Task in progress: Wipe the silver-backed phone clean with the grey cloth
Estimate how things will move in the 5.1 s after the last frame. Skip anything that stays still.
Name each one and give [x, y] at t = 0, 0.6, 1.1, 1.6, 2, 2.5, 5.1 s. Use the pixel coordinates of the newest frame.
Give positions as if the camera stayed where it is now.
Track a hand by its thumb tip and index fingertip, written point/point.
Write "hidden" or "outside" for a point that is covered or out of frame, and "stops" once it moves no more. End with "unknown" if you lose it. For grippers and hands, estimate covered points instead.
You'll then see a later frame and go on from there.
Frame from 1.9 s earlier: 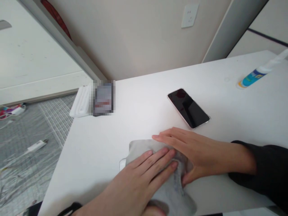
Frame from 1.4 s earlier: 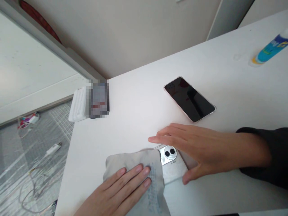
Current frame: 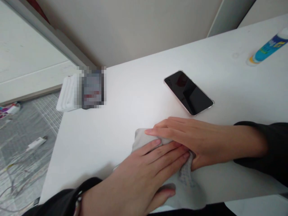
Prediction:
grey cloth: [166, 169] [139, 181] [169, 166] [149, 179] [162, 171] [153, 179] [138, 182]
silver-backed phone: hidden [154, 165] [152, 162] [157, 166] [159, 166] [161, 165] [155, 167]
left hand: [171, 196]/[183, 162] outside/[139, 190] [177, 210]/[178, 153] [138, 213]/[148, 178] [160, 213]/[164, 159] [144, 195]/[160, 179] outside/[139, 180]
right hand: [181, 166]/[146, 135] [179, 176]/[149, 137] [184, 155]/[149, 134] [180, 175]/[149, 135] [179, 167]/[149, 130] [179, 175]/[148, 131] [178, 176]/[149, 134]

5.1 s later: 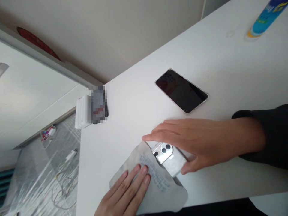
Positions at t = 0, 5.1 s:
grey cloth: [148, 182] [177, 173]
left hand: outside/[149, 180] [173, 198]/[178, 163]
right hand: [182, 174]/[145, 139] [181, 154]/[144, 135]

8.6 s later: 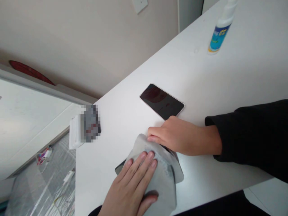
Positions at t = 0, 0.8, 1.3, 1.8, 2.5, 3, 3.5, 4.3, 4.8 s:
grey cloth: [154, 174] [144, 177] [127, 186] [145, 165] [139, 164] [129, 167] [157, 170] [150, 168] [132, 185]
silver-backed phone: [146, 162] [148, 173] [143, 173] [140, 167] [136, 161] [138, 158] [140, 164] [142, 162] [140, 172]
left hand: [156, 192]/[157, 164] [144, 196]/[140, 163] [119, 197]/[126, 177] [143, 172]/[140, 168] [145, 169]/[128, 157] [138, 184]/[138, 163] [162, 181]/[165, 167] [161, 181]/[163, 167] [132, 187]/[126, 167]
right hand: [149, 137]/[156, 140] [176, 202]/[160, 154] [164, 195]/[158, 155] [154, 170]/[159, 156] [154, 159]/[163, 150] [156, 154]/[160, 146] [162, 160]/[161, 152] [173, 166]/[168, 160] [170, 174]/[166, 159]

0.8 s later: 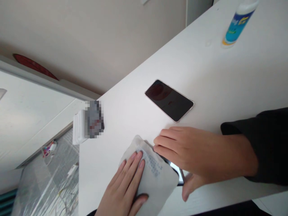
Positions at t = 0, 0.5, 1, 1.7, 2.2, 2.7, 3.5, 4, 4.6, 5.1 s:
grey cloth: [148, 177] [130, 185] [150, 165] [143, 164] [132, 166] [161, 170] [155, 168] [136, 184] [138, 176] [160, 162]
silver-backed phone: [153, 173] [147, 173] [145, 167] [141, 161] [142, 158] [145, 164] [146, 162] [145, 172] [143, 174] [141, 165]
left hand: [148, 195]/[144, 163] [122, 195]/[130, 176] [149, 173]/[144, 168] [149, 169]/[132, 156] [141, 183]/[142, 162] [167, 182]/[170, 167] [166, 182]/[168, 167] [136, 186]/[129, 166] [141, 183]/[130, 161] [166, 169]/[151, 151]
right hand: [182, 205]/[165, 154] [170, 198]/[163, 155] [160, 171]/[164, 156] [159, 159]/[169, 150] [161, 154]/[166, 146] [167, 160]/[167, 152] [180, 167]/[175, 160] [177, 175]/[172, 160] [175, 174]/[173, 161] [175, 170]/[171, 161]

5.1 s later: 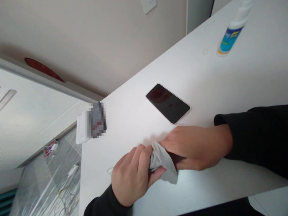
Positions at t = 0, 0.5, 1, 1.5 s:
grey cloth: [159, 162] [146, 167] [135, 173] [109, 155]
silver-backed phone: [142, 164] [143, 170] [146, 177] [145, 160]
left hand: [165, 168]/[150, 152] [148, 167]/[141, 164] [136, 165]/[137, 154] [107, 157]/[110, 145]
right hand: [173, 170]/[170, 161] [173, 172]/[171, 160] [146, 157]/[144, 145] [148, 177]/[157, 163]

